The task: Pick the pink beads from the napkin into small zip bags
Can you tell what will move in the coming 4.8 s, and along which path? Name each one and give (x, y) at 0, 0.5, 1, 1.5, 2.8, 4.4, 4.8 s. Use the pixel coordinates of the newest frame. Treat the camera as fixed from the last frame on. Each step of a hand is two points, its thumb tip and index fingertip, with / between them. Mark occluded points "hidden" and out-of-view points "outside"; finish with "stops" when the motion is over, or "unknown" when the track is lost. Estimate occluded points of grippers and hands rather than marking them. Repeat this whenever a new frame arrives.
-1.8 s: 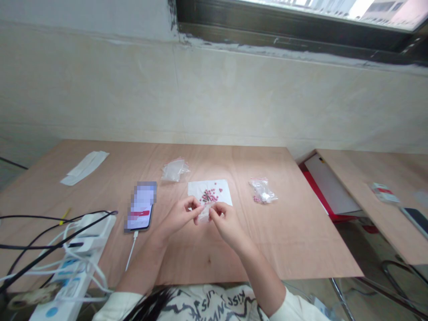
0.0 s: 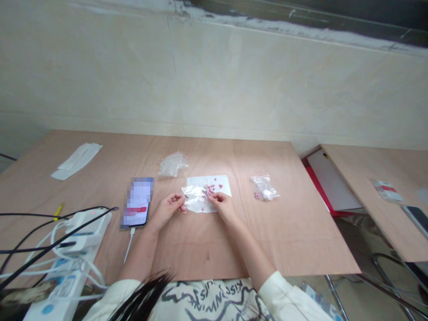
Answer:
small clear zip bag: (196, 199) (199, 195) (202, 197) (205, 205) (208, 203) (175, 158) (176, 160)
left hand: (187, 198)/(184, 200) (191, 194)/(184, 195) (198, 192)/(192, 192) (190, 191)/(190, 195) (208, 188)/(205, 195) (179, 171)/(181, 163) (176, 172)/(177, 162)
right hand: (207, 196)/(210, 200) (208, 196)/(210, 200) (210, 195)/(211, 199) (219, 191)/(219, 194) (212, 186)/(215, 191) (262, 187)/(262, 184) (270, 187)/(268, 184)

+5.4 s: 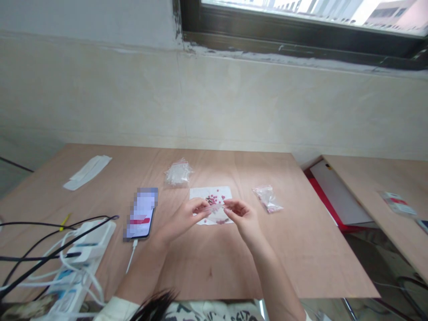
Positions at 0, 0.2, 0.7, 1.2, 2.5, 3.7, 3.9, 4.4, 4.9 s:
small clear zip bag: (217, 213) (214, 214) (210, 207) (207, 208) (197, 211) (204, 206) stops
left hand: (210, 211)/(213, 211) (205, 214)/(207, 217) (207, 215)/(200, 218) (205, 210)/(198, 218) (189, 207)/(187, 207) (198, 203)/(193, 199) (199, 203)/(195, 200) stops
right hand: (224, 209)/(225, 204) (221, 208)/(222, 205) (213, 207)/(216, 213) (212, 214)/(213, 216) (209, 209)/(210, 212) (211, 206)/(213, 211) stops

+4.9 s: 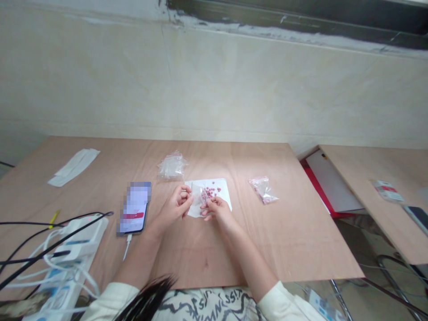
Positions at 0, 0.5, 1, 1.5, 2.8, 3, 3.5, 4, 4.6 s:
small clear zip bag: (198, 200) (201, 209) (202, 211) (202, 215) (204, 214) (206, 215) (170, 164) (173, 163) hidden
small clear zip bag: hidden hidden hidden hidden hidden hidden (260, 185) (263, 190) (205, 208)
left hand: (196, 198)/(191, 195) (197, 197)/(198, 198) (198, 198)/(197, 204) (201, 201)/(199, 206) (197, 202)/(197, 205) (200, 213)/(201, 203) (168, 164)/(161, 153) (176, 171)/(179, 163) (203, 211)/(198, 214)
right hand: (205, 199)/(208, 203) (213, 197)/(211, 193) (212, 198)/(213, 202) (208, 199)/(211, 204) (211, 201)/(213, 206) (211, 197)/(211, 203) (259, 188)/(262, 184) (268, 185)/(262, 183) (209, 206)/(211, 209)

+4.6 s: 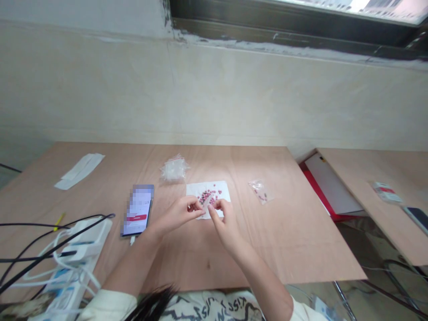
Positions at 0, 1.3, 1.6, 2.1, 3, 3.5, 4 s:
small clear zip bag: (207, 209) (204, 213) (201, 209) (195, 208) (199, 205) (202, 201) (201, 200)
left hand: (205, 211)/(200, 215) (193, 205)/(194, 201) (192, 207)/(189, 210) (185, 204)/(184, 206) (189, 198)/(185, 196) (192, 196)/(189, 193) (192, 196)/(191, 193)
right hand: (211, 206)/(212, 210) (207, 208)/(204, 208) (210, 200)/(214, 200) (209, 204)/(210, 209) (209, 202)/(211, 209) stops

